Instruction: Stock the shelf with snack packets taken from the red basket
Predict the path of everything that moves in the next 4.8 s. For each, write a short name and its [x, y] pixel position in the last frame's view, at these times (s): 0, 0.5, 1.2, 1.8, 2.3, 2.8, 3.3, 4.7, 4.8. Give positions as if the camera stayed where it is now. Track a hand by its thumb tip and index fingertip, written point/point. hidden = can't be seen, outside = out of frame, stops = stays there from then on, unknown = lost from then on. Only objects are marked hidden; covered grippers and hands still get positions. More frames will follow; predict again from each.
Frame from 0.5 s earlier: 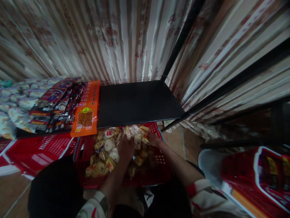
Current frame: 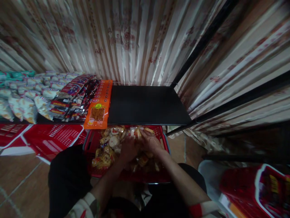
left hand: [136, 145]/[134, 138] [117, 151]/[120, 147] [114, 156]/[117, 153] [114, 158]/[118, 156] [115, 159]/[118, 157] [113, 160]/[116, 157] [114, 159]/[118, 156] [115, 154]/[119, 154] [116, 153]/[120, 152]
right hand: [142, 138]/[140, 131] [126, 151]/[121, 146] [121, 158]/[120, 155] [120, 164]/[120, 155] [120, 164]/[119, 157] [122, 165]/[119, 157] [124, 168]/[119, 158] [121, 157]/[119, 158] [121, 155]/[119, 157]

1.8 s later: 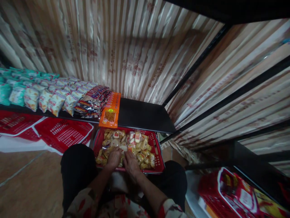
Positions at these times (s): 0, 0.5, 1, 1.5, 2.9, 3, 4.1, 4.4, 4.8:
round white snack packet with red label: hidden hidden hidden hidden [126, 151] [126, 150] [134, 119] [136, 115] [135, 112]
left hand: [119, 154]/[122, 154] [120, 155]/[122, 155] [119, 155]/[121, 154] [120, 155]/[122, 154] [122, 150]/[125, 151] [123, 148]/[126, 149] [132, 118]/[130, 120] [131, 117]/[128, 114] [132, 112]/[130, 111]
right hand: [125, 159]/[124, 153] [125, 159]/[124, 154] [126, 161]/[123, 154] [127, 163]/[123, 156] [126, 153]/[124, 154] [126, 151]/[124, 154] [136, 120]/[135, 120] [139, 117]/[137, 116] [138, 118]/[134, 117]

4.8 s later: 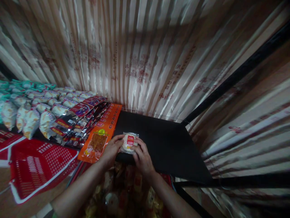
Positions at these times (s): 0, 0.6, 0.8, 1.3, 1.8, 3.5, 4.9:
round white snack packet with red label: [130, 142] [128, 141] [129, 140] [128, 130] [131, 115] [128, 111] [128, 111]
left hand: [125, 141]/[125, 137] [126, 137]/[130, 129] [127, 136]/[131, 125] [128, 123]/[127, 118] [126, 122]/[128, 116] [114, 116]/[113, 112] [115, 117]/[114, 114]
right hand: [136, 152]/[130, 149] [132, 140]/[130, 131] [131, 138]/[130, 125] [130, 127]/[131, 129] [133, 116]/[133, 117] [120, 116]/[119, 113] unknown

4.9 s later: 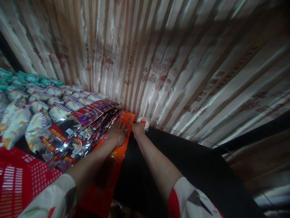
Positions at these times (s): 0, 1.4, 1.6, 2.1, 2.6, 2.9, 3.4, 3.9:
left hand: [127, 129]/[125, 124] [127, 130]/[126, 124] [127, 130]/[126, 124] [125, 133]/[126, 124] [125, 132]/[126, 125] [125, 131]/[125, 125] [125, 130]/[126, 126] [134, 142]/[135, 138]

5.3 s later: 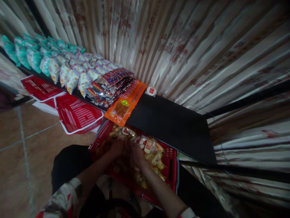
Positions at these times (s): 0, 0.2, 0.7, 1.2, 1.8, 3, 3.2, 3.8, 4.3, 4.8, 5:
round white snack packet with red label: hidden hidden [132, 143] [135, 146] [136, 146] [136, 150] [137, 150] [148, 133] [151, 118] [151, 109] [152, 105]
left hand: [126, 148]/[126, 147] [126, 144]/[127, 143] [129, 142]/[130, 138] [130, 144]/[129, 138] [132, 145]/[131, 138] [134, 150]/[134, 147] [135, 149]/[135, 146] [145, 130]/[142, 125] [146, 114]/[149, 112] [148, 106]/[147, 101] [148, 105]/[148, 99]
right hand: [130, 150]/[127, 147] [131, 146]/[129, 145] [137, 149]/[133, 145] [140, 153]/[135, 150] [139, 156]/[137, 150] [138, 155]/[137, 150] [138, 154]/[137, 151] [151, 134]/[151, 135] [155, 121]/[154, 122] [155, 111]/[154, 112] [155, 108]/[154, 109]

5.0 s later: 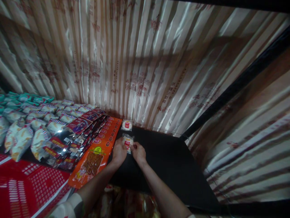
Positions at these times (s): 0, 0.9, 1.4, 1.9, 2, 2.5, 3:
round white snack packet with red label: [127, 144] [127, 132] [126, 132] [125, 130] stops
left hand: [123, 145]/[123, 137] [123, 139]/[126, 132] [124, 140]/[125, 133] [123, 139]/[124, 132] [123, 139]/[124, 131] [123, 139]/[124, 131] [124, 147]/[125, 141]
right hand: [131, 146]/[131, 147] [130, 133]/[130, 132] [131, 128]/[133, 127] [129, 129]/[130, 127] [129, 128]/[130, 127] [129, 129]/[131, 127] [127, 141]/[127, 137]

